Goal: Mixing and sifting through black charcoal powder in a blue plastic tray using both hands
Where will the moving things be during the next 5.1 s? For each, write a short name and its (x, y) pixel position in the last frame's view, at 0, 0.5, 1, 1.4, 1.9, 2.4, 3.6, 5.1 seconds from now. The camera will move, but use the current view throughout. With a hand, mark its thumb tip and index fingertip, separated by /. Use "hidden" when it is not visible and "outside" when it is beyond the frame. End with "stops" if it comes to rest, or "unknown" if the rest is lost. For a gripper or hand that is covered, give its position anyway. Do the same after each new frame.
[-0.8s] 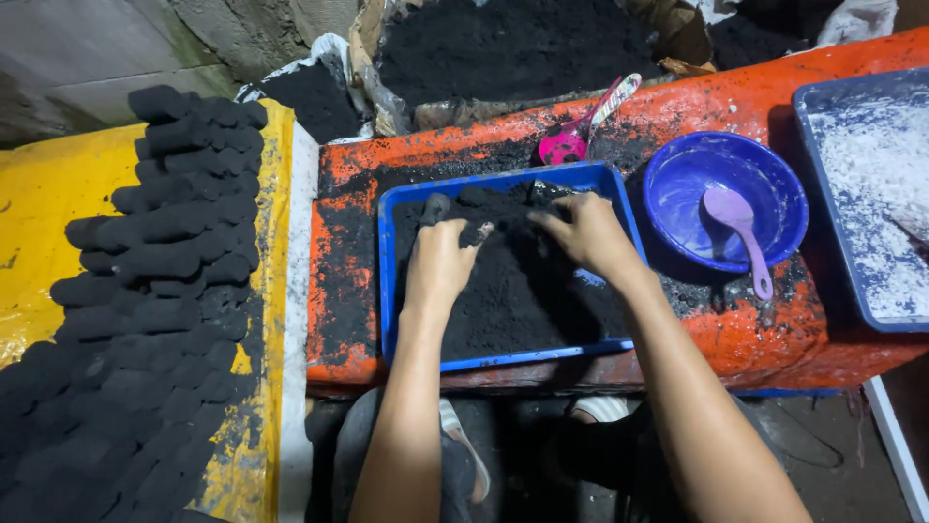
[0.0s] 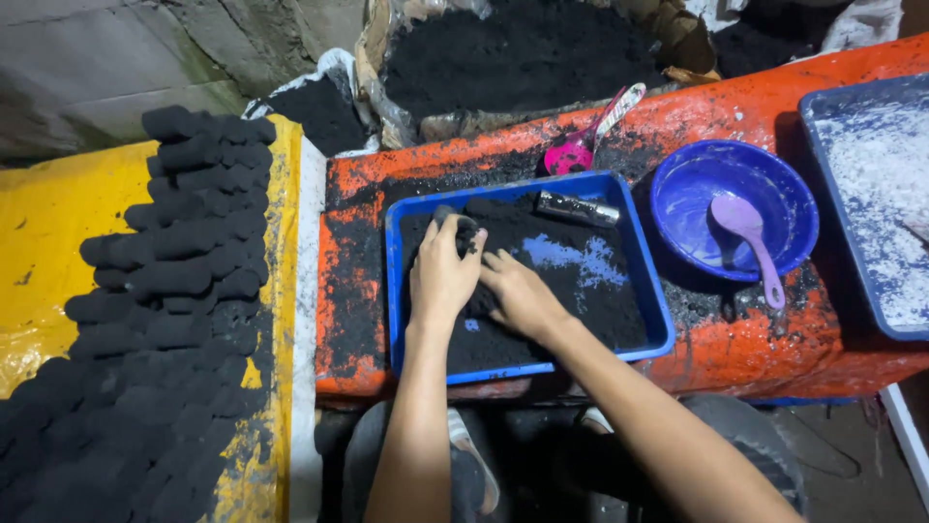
left hand: (480, 233)/(473, 228) (462, 236)/(454, 223) (470, 236)/(452, 202) (480, 239)/(461, 201) (490, 245)/(481, 215) (568, 317)/(546, 235) (472, 206)/(465, 215) (557, 302)/(553, 268)
right hand: (488, 313)/(469, 270) (496, 228)/(517, 187) (520, 212)/(524, 174) (531, 215)/(532, 183) (541, 219)/(532, 201) (546, 213)/(544, 193) (491, 295)/(484, 249) (543, 217)/(540, 200)

